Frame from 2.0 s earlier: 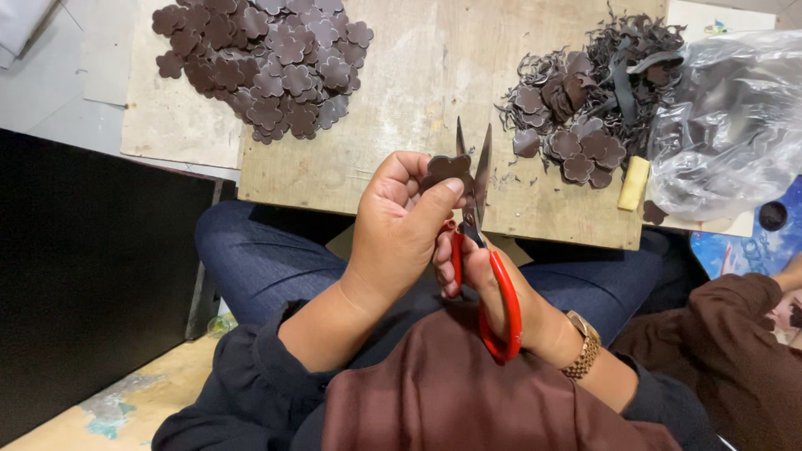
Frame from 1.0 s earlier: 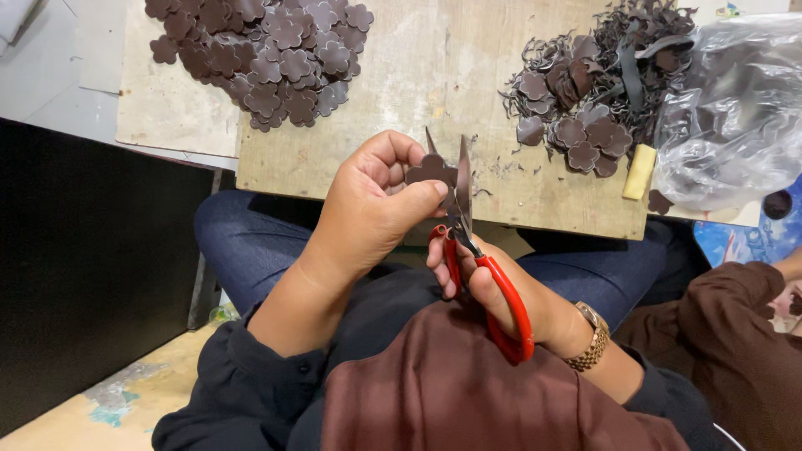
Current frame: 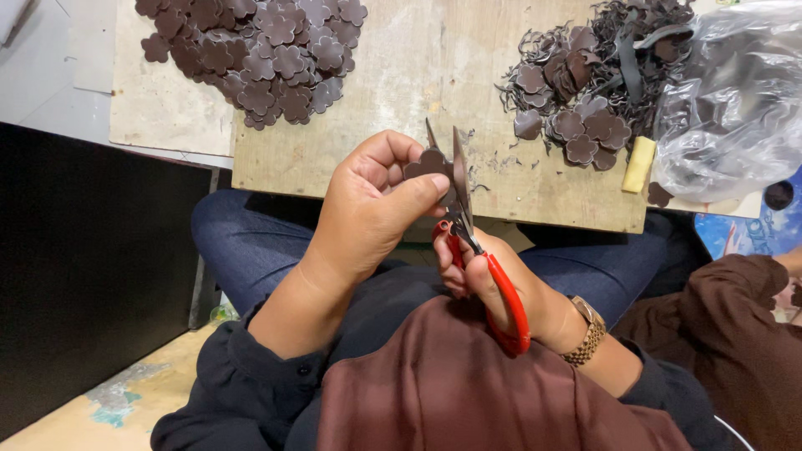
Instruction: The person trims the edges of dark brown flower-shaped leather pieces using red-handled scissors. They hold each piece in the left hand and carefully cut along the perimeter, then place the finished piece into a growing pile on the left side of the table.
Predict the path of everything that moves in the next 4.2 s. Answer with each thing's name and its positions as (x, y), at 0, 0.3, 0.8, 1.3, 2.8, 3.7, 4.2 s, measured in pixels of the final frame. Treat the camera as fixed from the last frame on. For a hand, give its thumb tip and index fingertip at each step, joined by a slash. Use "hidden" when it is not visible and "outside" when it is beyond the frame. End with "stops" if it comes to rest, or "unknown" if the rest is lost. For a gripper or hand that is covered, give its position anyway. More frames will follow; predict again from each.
red-handled scissors: (464, 229) (465, 228) (473, 225) (475, 219) (465, 212) (462, 213) (462, 220)
brown leather flower piece: (430, 173) (437, 176) (454, 184) (459, 182) (431, 170) (414, 152) (413, 160)
left hand: (437, 180)/(429, 166) (442, 183)/(437, 174) (450, 186)/(444, 185) (453, 182)/(445, 188) (428, 166)/(427, 170) (417, 154)/(412, 151) (420, 167)/(410, 158)
right hand: (479, 263)/(445, 267) (481, 268)/(430, 245) (498, 264)/(440, 248) (491, 238)/(447, 246) (478, 240)/(458, 256) (467, 241)/(457, 259) (466, 245)/(454, 261)

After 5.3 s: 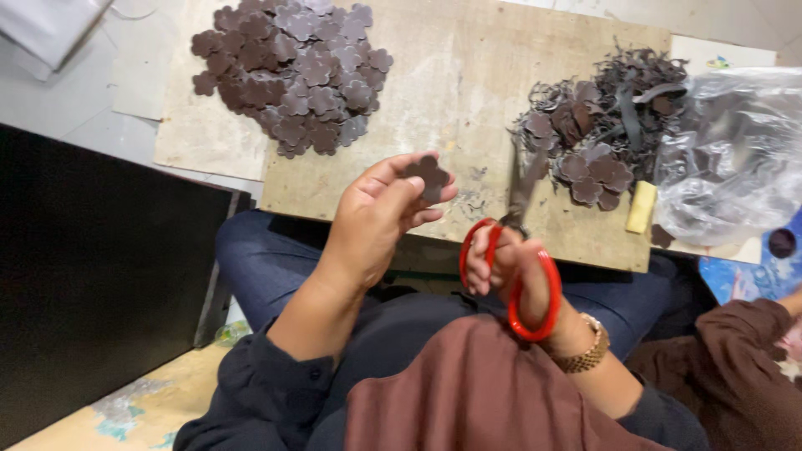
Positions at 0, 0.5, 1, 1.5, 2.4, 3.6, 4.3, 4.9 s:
red-handled scissors: (513, 225) (535, 226) (533, 235) (615, 222) (646, 196) stops
brown leather flower piece: (426, 179) (413, 179) (367, 104) stops
brown leather flower piece: (537, 164) (537, 164) (537, 164) (537, 164) (528, 183) (515, 181) (509, 188) (506, 166)
left hand: (414, 177)/(433, 156) (401, 170)/(405, 169) (372, 119)/(299, 87) (499, 221)/(461, 143) (519, 192)/(514, 175) (501, 189)/(500, 181) (496, 204)/(498, 183) (499, 178)/(497, 171)
right hand: (528, 230)/(480, 251) (549, 230)/(501, 245) (532, 243)/(504, 255) (609, 221)/(574, 223) (626, 193)/(598, 199) (616, 197)/(598, 204) stops

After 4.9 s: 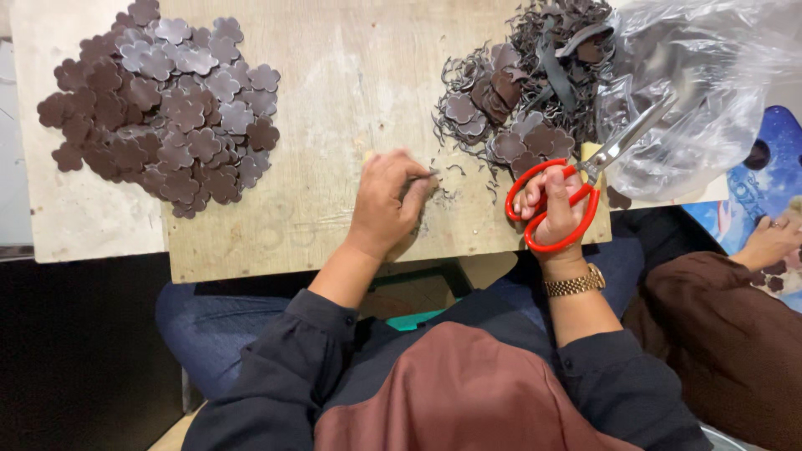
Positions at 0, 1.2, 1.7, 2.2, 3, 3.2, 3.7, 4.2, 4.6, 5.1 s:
red-handled scissors: (594, 164) (592, 172) (593, 172) (592, 173) (591, 174) (544, 194) (478, 264) (459, 267) (442, 270) (435, 271)
brown leather flower piece: (427, 174) (437, 126) (462, 138) (422, 154) (389, 173) (374, 177) (438, 219) (423, 223) (396, 227) (388, 233)
left hand: (431, 183)/(426, 175) (442, 132)/(425, 104) (458, 140)/(462, 131) (428, 153)/(424, 145) (388, 170)/(394, 165) (377, 180)/(374, 165) (428, 215)/(428, 205) (419, 220)/(412, 210) (406, 229)/(400, 214) (404, 232)/(396, 220)
right hand: (557, 170)/(546, 181) (547, 174)/(542, 185) (548, 173)/(542, 185) (548, 172)/(542, 181) (542, 175)/(539, 190) (502, 235)/(496, 216) (473, 328)/(437, 276) (477, 320)/(428, 299) (461, 328)/(412, 293) (453, 329)/(411, 303)

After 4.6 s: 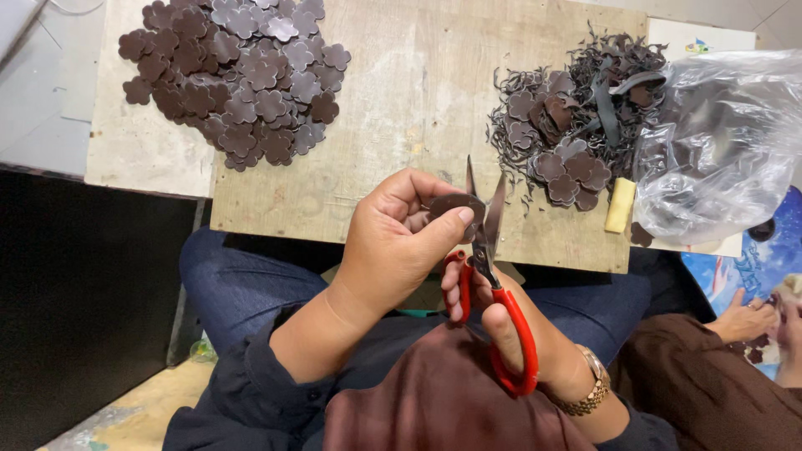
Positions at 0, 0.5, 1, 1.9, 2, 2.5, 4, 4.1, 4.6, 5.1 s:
brown leather flower piece: (457, 213) (451, 217) (452, 217) (448, 210) (457, 202) (468, 216) (444, 199) (444, 199) (447, 213) (445, 211)
left hand: (460, 218)/(456, 204) (459, 220)/(452, 208) (460, 220)/(454, 207) (456, 219)/(450, 192) (465, 218)/(472, 206) (472, 230)/(481, 231) (441, 211)/(442, 219) (441, 212)/(439, 220) (446, 232)/(449, 228) (444, 226)/(445, 225)
right hand: (500, 313)/(444, 280) (494, 312)/(443, 289) (507, 311)/(463, 303) (490, 286)/(459, 297) (499, 284)/(460, 289) (522, 312)/(467, 298) (488, 300)/(465, 306) (487, 300)/(465, 306) (489, 315)/(453, 306) (491, 302)/(455, 304)

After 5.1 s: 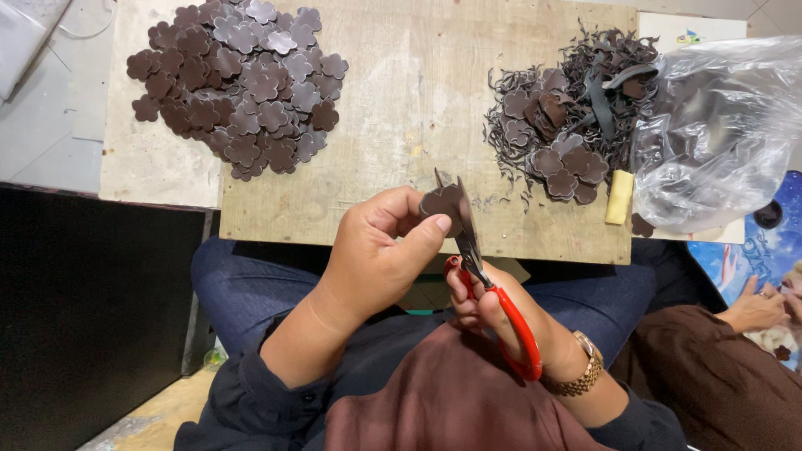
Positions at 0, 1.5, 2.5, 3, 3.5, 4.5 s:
red-handled scissors: (472, 263) (484, 255) (486, 246) (468, 258) stops
brown leather flower piece: (444, 209) (472, 227) (434, 210) (434, 205) (441, 207) (433, 207)
left hand: (443, 224)/(445, 222) (465, 226)/(462, 238) (438, 213)/(441, 207) (441, 220)/(437, 214) (447, 220)/(439, 215) (438, 218)/(433, 210)
right hand: (491, 294)/(458, 300) (497, 285)/(450, 286) (491, 275)/(460, 281) (484, 295)/(435, 260) (480, 294)/(434, 261) (477, 285)/(454, 295)

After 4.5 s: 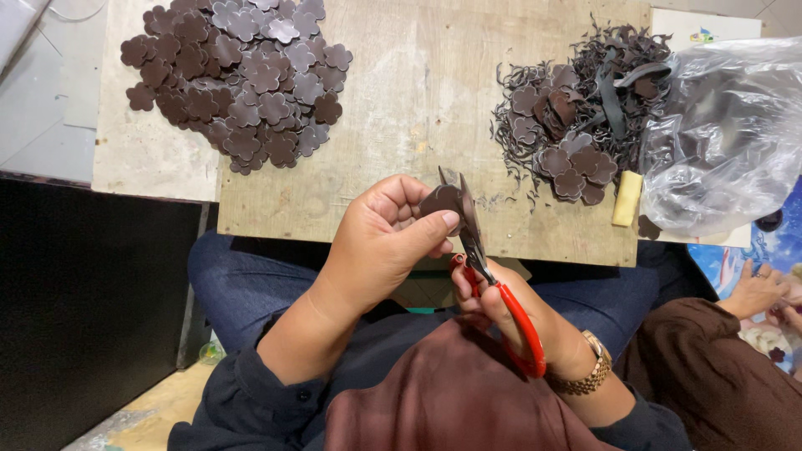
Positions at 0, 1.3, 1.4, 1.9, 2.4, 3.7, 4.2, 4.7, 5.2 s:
red-handled scissors: (477, 261) (479, 260) (481, 261) (483, 259) (481, 246) (480, 245) (480, 242) (481, 241) (472, 247)
brown leather flower piece: (442, 207) (458, 218) (461, 223) (464, 225) (468, 214) (467, 210) (463, 208) (450, 204) (446, 211)
left hand: (448, 218)/(442, 210) (460, 232)/(456, 228) (465, 231)/(460, 227) (465, 231)/(459, 234) (470, 217)/(458, 226) (460, 204)/(460, 201) (459, 201)/(459, 198) (449, 199)/(450, 196) (448, 209)/(449, 210)
right hand: (488, 290)/(461, 298) (499, 302)/(447, 281) (502, 303)/(447, 270) (501, 295)/(446, 280) (491, 269)/(455, 277) (489, 259)/(460, 276) (490, 260)/(466, 278) (490, 264)/(461, 279) (485, 280)/(448, 280)

